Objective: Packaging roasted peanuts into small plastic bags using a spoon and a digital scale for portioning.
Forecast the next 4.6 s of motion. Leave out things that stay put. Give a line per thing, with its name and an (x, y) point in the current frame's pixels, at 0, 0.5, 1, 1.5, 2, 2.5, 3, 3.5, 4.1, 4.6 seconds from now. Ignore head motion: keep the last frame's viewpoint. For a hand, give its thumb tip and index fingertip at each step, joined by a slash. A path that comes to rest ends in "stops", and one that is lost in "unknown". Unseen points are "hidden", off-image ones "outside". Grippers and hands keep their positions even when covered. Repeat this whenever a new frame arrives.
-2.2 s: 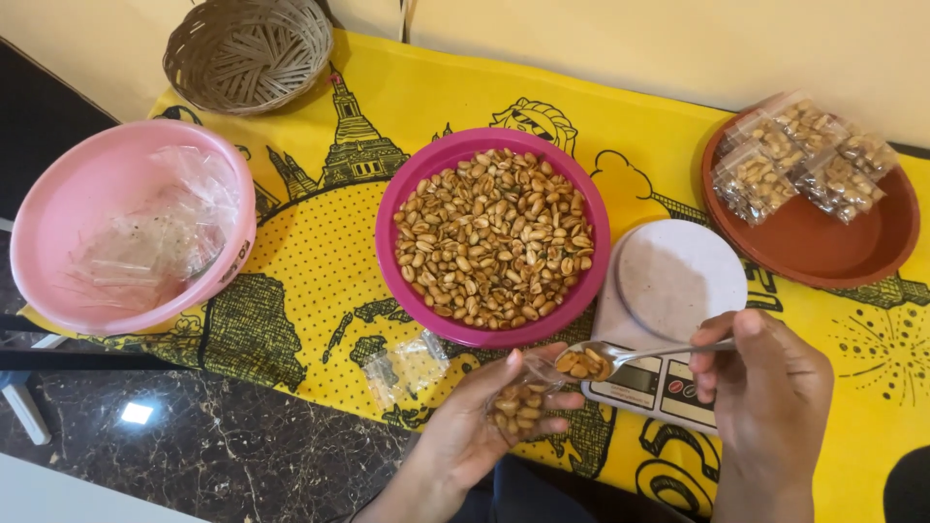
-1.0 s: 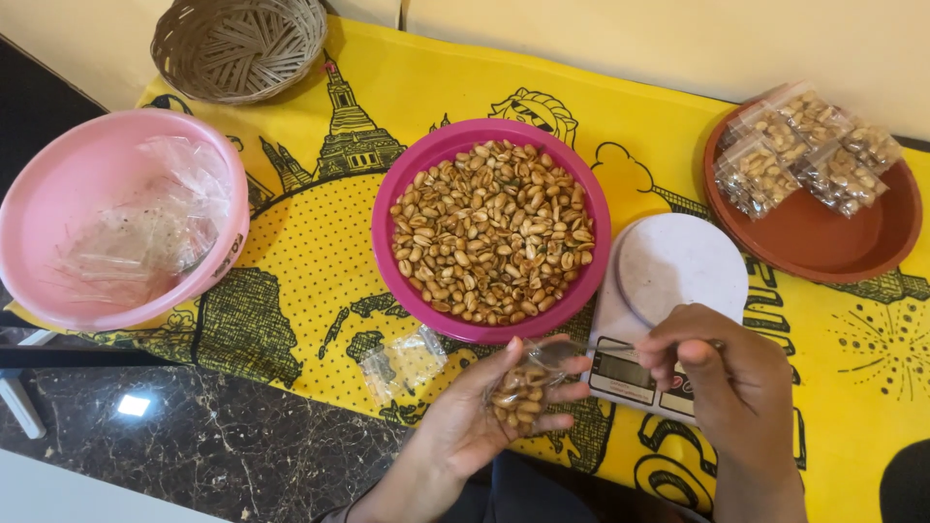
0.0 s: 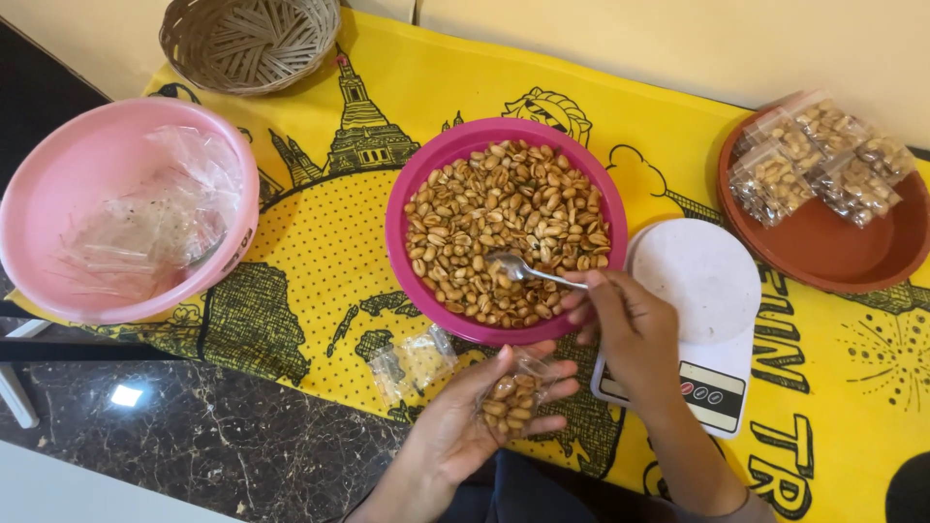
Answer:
metal spoon: (549, 278) (559, 277) (599, 316) (585, 260) (574, 238) (572, 236) (591, 239) (595, 242) (590, 256) (593, 252)
small clear bag of peanuts: (511, 400) (506, 393) (512, 387) (517, 317) (511, 288) (512, 285) (516, 286) (520, 289) (514, 295) (512, 299)
left hand: (512, 351)/(555, 352) (504, 346)/(545, 342) (506, 335)/(553, 338) (505, 281)/(536, 275) (527, 277)/(529, 242) (524, 265)/(526, 246) (518, 265)/(533, 247) (538, 282)/(545, 256) (532, 283)/(537, 254) (524, 278)/(526, 267)
right hand: (592, 281)/(565, 277) (616, 267)/(586, 270) (685, 271)/(640, 299) (664, 227)/(616, 256) (667, 214)/(617, 232) (664, 219)/(617, 233) (688, 223)/(640, 235) (679, 228)/(635, 244) (694, 252)/(649, 261) (700, 254)/(656, 258)

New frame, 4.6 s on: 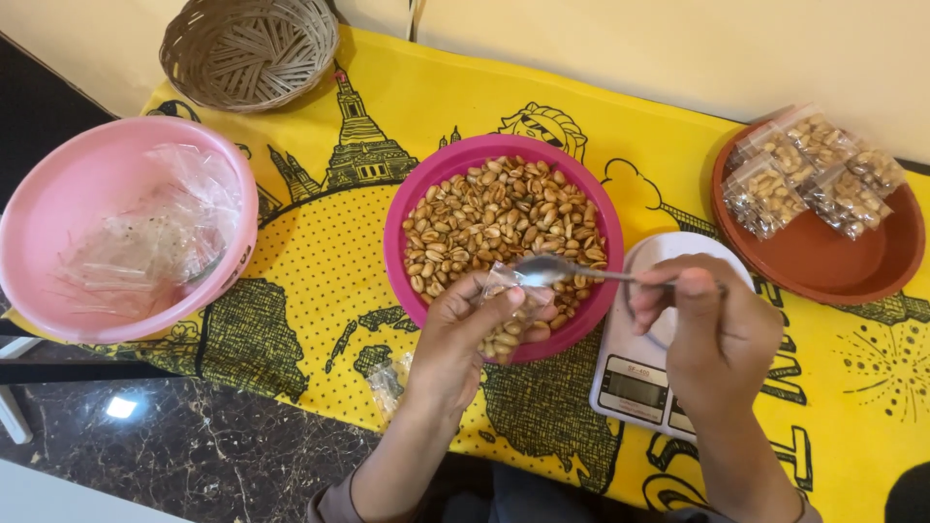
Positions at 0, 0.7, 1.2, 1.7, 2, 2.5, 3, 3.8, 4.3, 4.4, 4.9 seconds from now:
metal spoon: (589, 272) (553, 290) (553, 290) (553, 290) (553, 290) (553, 290) (553, 290) (553, 290) (552, 294) (550, 299) (812, 336)
small clear bag of peanuts: (509, 318) (572, 393) (649, 434) (703, 305) (696, 302) (696, 302) (696, 302) (688, 294) (695, 309) (696, 312) (703, 326)
left hand: (521, 296)/(522, 285) (593, 395)/(595, 395) (665, 458)/(642, 377) (596, 409)/(594, 391) (582, 392)/(573, 407) (562, 385)/(573, 392) (609, 408)/(613, 392) (716, 376)/(733, 339) (698, 325)/(716, 284) (703, 320)/(720, 283) (695, 345)/(732, 311)
right hand: (693, 276)/(650, 277) (656, 350)/(644, 335) (685, 432)/(672, 423) (731, 327)/(727, 334) (792, 348)/(773, 359) (798, 443)/(908, 432) (770, 460)/(837, 426) (770, 441)/(796, 413) (578, 313)/(620, 315) (577, 320)/(617, 325) (869, 372)/(877, 386)

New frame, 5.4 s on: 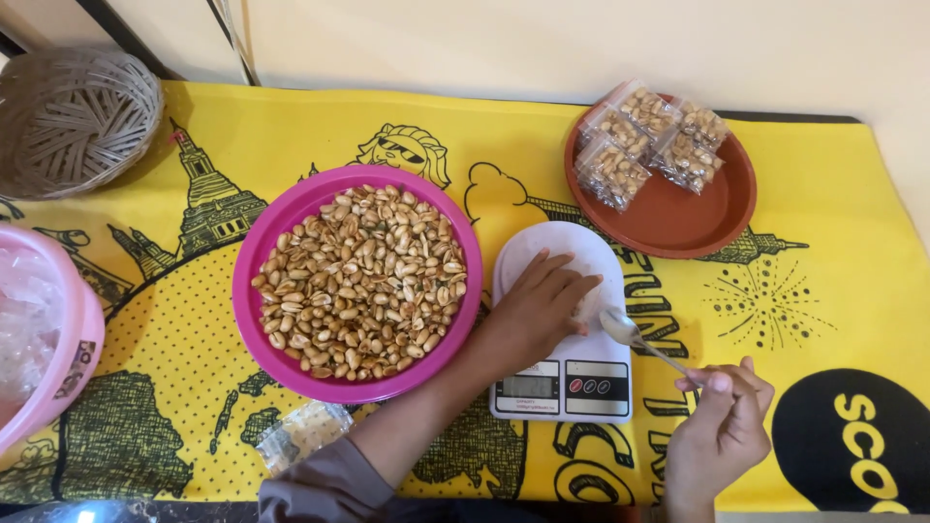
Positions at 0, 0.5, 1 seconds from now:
metal spoon: (650, 349) (628, 340) (628, 336)
right hand: (716, 374)/(689, 375) (653, 368)/(641, 365) (688, 355)/(658, 353)

